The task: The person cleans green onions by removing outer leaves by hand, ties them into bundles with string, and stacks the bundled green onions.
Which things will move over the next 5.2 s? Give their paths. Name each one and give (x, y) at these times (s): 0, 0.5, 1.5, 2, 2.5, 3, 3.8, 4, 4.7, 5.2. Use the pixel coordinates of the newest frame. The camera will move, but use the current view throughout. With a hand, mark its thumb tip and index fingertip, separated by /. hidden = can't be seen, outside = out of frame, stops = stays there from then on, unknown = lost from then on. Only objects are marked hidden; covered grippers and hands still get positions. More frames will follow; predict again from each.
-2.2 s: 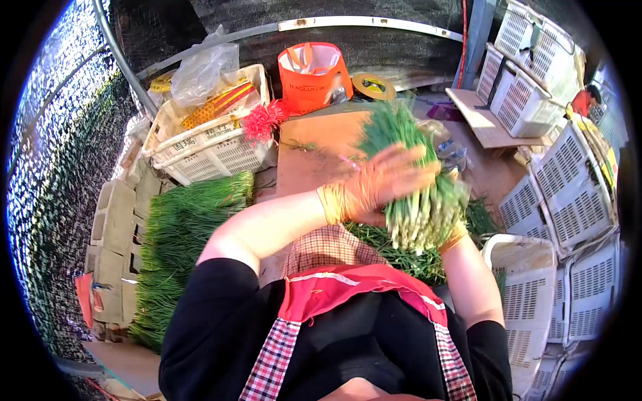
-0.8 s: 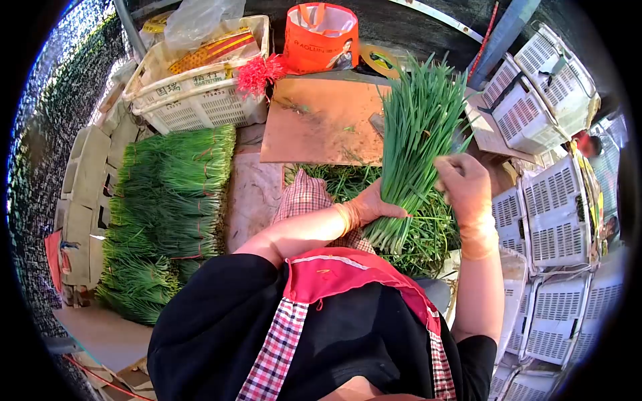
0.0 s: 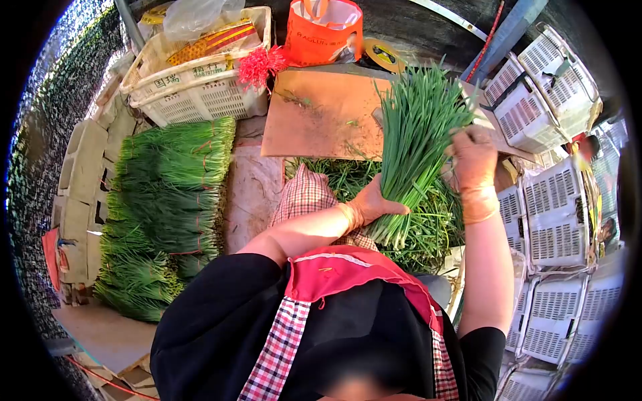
tied bundle of green onions: (416, 155) (405, 143) (424, 146) (425, 154) (430, 157) (402, 135) (412, 136) (411, 134) (383, 127) (314, 102)
left hand: (406, 211)/(403, 174) (398, 203)/(388, 161) (393, 208)/(392, 158) (389, 204)/(386, 164) (383, 185)/(389, 162) (391, 210)/(401, 169) (386, 217)/(400, 174) (386, 217)/(399, 172) (385, 200)/(399, 165) (331, 160)/(339, 119)
right hand: (457, 130)/(457, 132) (446, 149)/(445, 156) (509, 153)/(510, 151) (524, 167)/(523, 158) (495, 155)/(495, 147) (519, 154)/(519, 145) (506, 91)/(505, 83) (483, 117)/(486, 94) (503, 135)/(506, 118) (430, 146)/(427, 126)

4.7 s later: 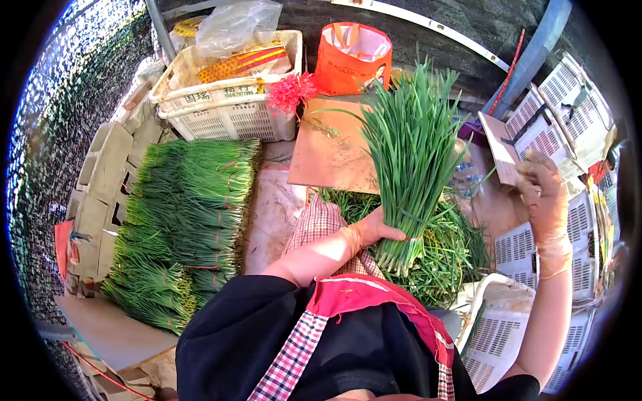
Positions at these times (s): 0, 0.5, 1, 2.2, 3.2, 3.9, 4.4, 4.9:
tied bundle of green onions: (411, 170) (349, 144) (152, 240) (162, 243) (172, 242) stops
piece of red string: hidden hidden hidden hidden hidden (338, 160) (367, 169) (377, 166)
left hand: (408, 240)/(423, 206) (362, 203)/(371, 162) (175, 233)/(171, 230) (181, 250)/(163, 249) (285, 114)/(283, 117) (311, 170)/(316, 168) (332, 160)/(336, 152) (341, 165)/(344, 157)
right hand: (523, 182)/(526, 165) (454, 190)/(452, 170) (416, 197)/(412, 187) (447, 184)/(447, 182) (419, 212)/(414, 207) (380, 163)/(377, 159) (395, 170)/(390, 164) (419, 173)/(416, 159)

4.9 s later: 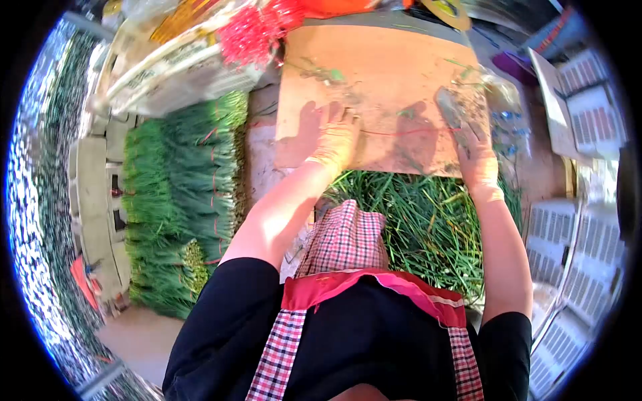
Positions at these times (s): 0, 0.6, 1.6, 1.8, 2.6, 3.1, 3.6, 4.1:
loose bunch of green onions: hidden (486, 308) (485, 299) (482, 301) (476, 298) (499, 326) (565, 286) (515, 301)
piece of red string: (406, 131) hidden hidden hidden hidden hidden (401, 151) (401, 151)
dirty white plastic crate: hidden (482, 328) (495, 305) (497, 308) (503, 312) (511, 324) (503, 353) (503, 353)
left hand: (352, 131)/(356, 116) (507, 283)/(530, 273) (502, 298)/(510, 293) (497, 301)/(510, 294) (494, 300)/(509, 294) (492, 313)/(516, 299) (554, 305)/(583, 258) (519, 304)/(515, 298)
right hand: (467, 150)/(466, 129) (471, 343)/(475, 341) (477, 291)/(495, 290) (469, 287)/(490, 290) (473, 291)/(486, 289) (506, 321)/(505, 311) (586, 278)/(588, 257) (522, 275)/(542, 258)

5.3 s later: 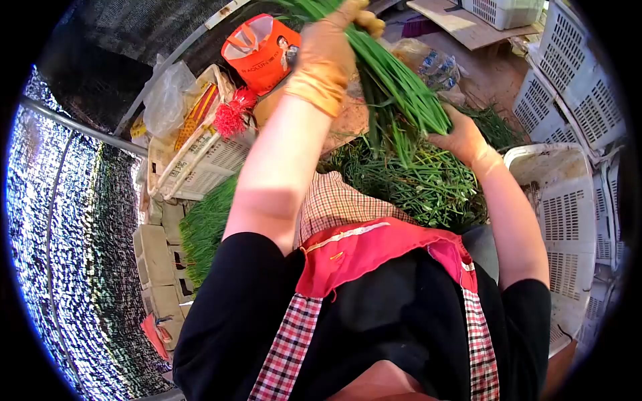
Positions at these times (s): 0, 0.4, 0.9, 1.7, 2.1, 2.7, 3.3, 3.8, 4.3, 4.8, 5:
loose bunch of green onions: (386, 70) (377, 56) (372, 55) (335, 54) (334, 55) (329, 57) (321, 54) (346, 55) (336, 51) (345, 51) (357, 62)
left hand: (353, 3)/(363, 8) outside outside (265, 4)/(275, 1) (265, 8)/(277, 5) (250, 15)/(261, 16) (238, 14)/(248, 11) outside outside outside (309, 1)/(317, 3)
right hand: (431, 133)/(434, 113) (476, 108)/(456, 100) (485, 114)/(450, 104) (463, 144)/(469, 143) (441, 94)/(432, 88) (492, 124)/(487, 121) (417, 81)/(411, 76) (462, 113)/(463, 96) (481, 165)/(484, 154) (420, 77)/(416, 81) (422, 75)/(428, 75)

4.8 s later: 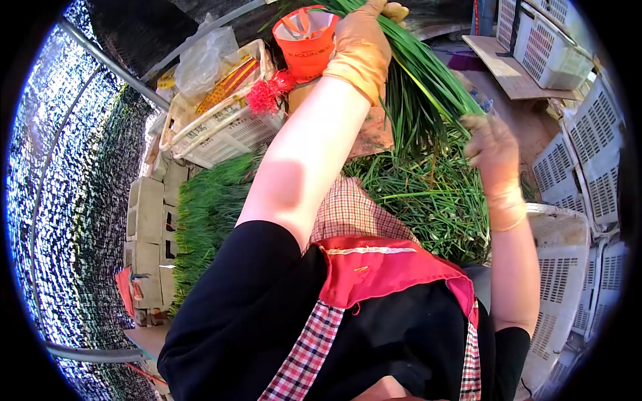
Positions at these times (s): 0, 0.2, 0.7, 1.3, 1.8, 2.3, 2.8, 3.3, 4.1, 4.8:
loose bunch of green onions: (416, 70) (421, 83) (408, 79) (414, 75) (429, 84) (474, 119) (334, 191) (324, 197) (318, 202) (318, 204)
left hand: outside/(388, 4) (395, 10)/(401, 15) (366, 3)/(375, 4) outside outside outside (276, 153)/(281, 162) (265, 168)/(271, 173) (255, 179)/(260, 188) (256, 181)/(260, 190)
right hand: (477, 118)/(471, 119) (478, 117)/(481, 117) (491, 200)/(496, 199) (456, 179)/(458, 176) (454, 141)/(448, 136) (461, 159)/(467, 138) (480, 201)/(481, 200) (407, 232)/(409, 228) (438, 219)/(442, 216) (446, 225)/(458, 214)

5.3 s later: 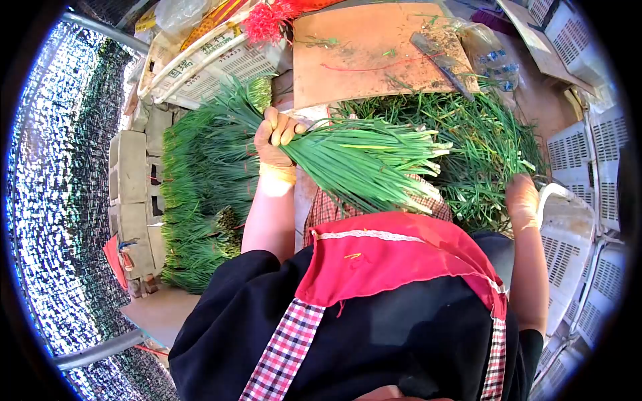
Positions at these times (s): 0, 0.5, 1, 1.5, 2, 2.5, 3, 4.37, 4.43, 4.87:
loose bunch of green onions: (346, 155) (342, 158) (344, 157) (346, 159) (344, 163) (343, 164) (339, 161) (576, 54) (602, 102) (597, 143)
left hand: (262, 122)/(268, 132) (263, 124)/(267, 134) (265, 124)/(268, 134) (271, 118)/(277, 126) (268, 124)/(274, 132) (272, 125)/(278, 129) (267, 123)/(273, 131) (588, 89)/(571, 82) unknown
right hand: (497, 182)/(503, 176) (447, 149)/(445, 150) (435, 150)/(428, 145) (537, 190)/(537, 184) (473, 174)/(471, 167) (446, 174)/(446, 171) (543, 198)/(545, 201) (499, 153)/(563, 95) (499, 155)/(582, 119) (558, 170)/(569, 149)

